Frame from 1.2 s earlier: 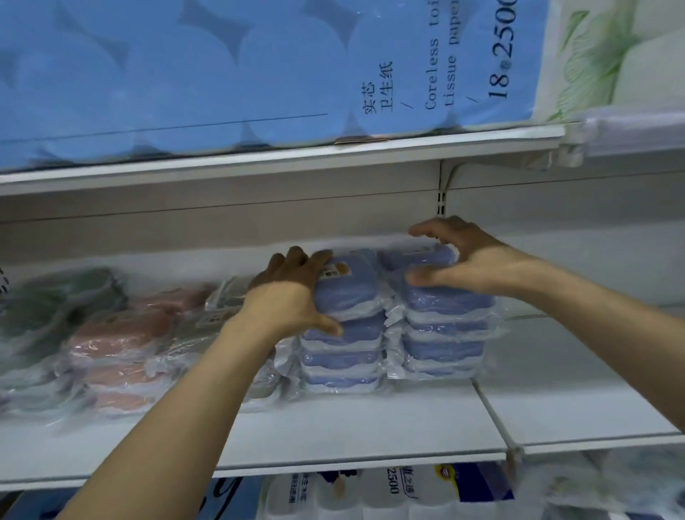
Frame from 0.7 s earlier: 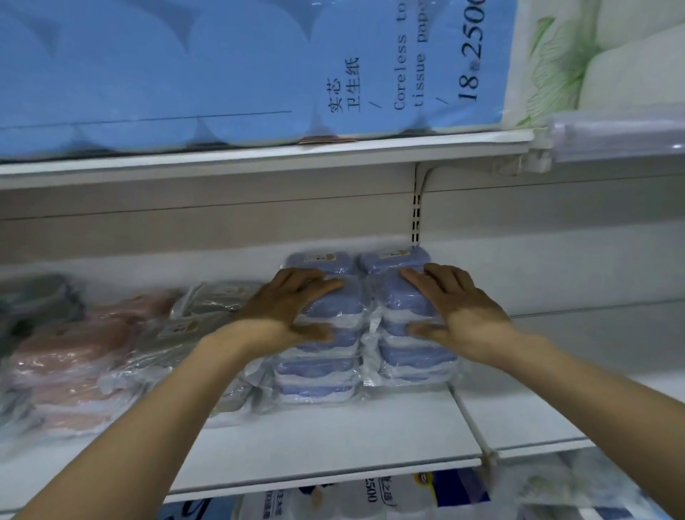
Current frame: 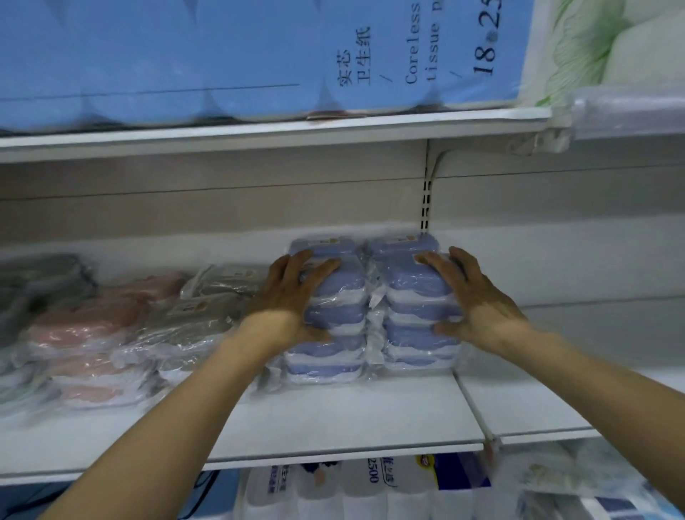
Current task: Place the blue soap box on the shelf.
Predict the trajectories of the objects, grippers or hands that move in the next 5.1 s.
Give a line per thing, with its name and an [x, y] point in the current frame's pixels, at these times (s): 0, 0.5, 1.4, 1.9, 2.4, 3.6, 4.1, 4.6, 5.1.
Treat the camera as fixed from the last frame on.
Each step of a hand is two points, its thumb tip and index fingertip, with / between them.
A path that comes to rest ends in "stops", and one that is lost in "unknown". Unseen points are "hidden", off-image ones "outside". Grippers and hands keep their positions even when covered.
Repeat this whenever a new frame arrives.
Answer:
stack of grey soap boxes: [198, 332] [198, 332] [198, 332] [198, 332] [198, 332] [198, 332] [198, 332] [198, 332] [194, 349]
left hand: [330, 337]/[334, 257] [336, 340]/[316, 257] [433, 392]/[409, 369] [334, 313]/[270, 257] [325, 307]/[265, 272] [325, 324]/[328, 262] [324, 311]/[322, 255] [280, 370]/[281, 313] [107, 345]/[99, 337]
right hand: [435, 331]/[421, 257] [430, 332]/[457, 243] [430, 350]/[442, 324] [439, 297]/[479, 252] [426, 280]/[447, 258] [421, 314]/[408, 257] [428, 314]/[420, 255] [379, 314]/[378, 272] [199, 360]/[190, 313]

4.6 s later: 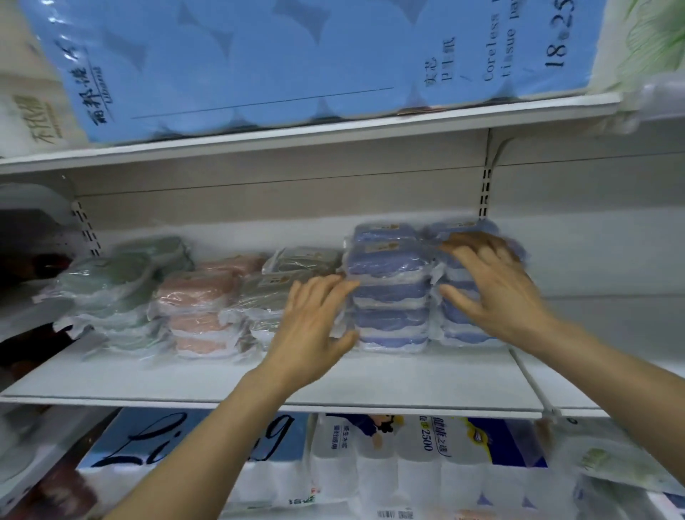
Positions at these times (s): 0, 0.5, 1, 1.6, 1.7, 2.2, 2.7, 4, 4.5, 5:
stack of grey soap boxes: [273, 306] [279, 314] [282, 313] [294, 314] [293, 313] [282, 310] [263, 312] stops
stack of pink soap boxes: [201, 311] [201, 311] [201, 311] [201, 311] [201, 311] [201, 311] [201, 312] [222, 311] stops
stack of green soap boxes: [116, 300] [116, 300] [116, 300] [116, 300] [116, 300] [116, 300] [116, 300] [116, 300] [123, 305] [163, 304]
left hand: [357, 329]/[357, 282] [218, 303]/[212, 298] [260, 233]/[265, 263] [281, 266]/[284, 284] [273, 246]/[261, 259] [204, 225]/[213, 224] [167, 243]/[184, 258] [85, 210]/[99, 213] unknown
right hand: [444, 286]/[443, 249] [283, 323]/[275, 284] [312, 323]/[300, 285] [313, 331]/[303, 285] [318, 333]/[305, 284] [273, 309]/[299, 284] [182, 295]/[196, 257] [181, 289]/[203, 259] [74, 275]/[110, 255] [120, 273]/[146, 247]

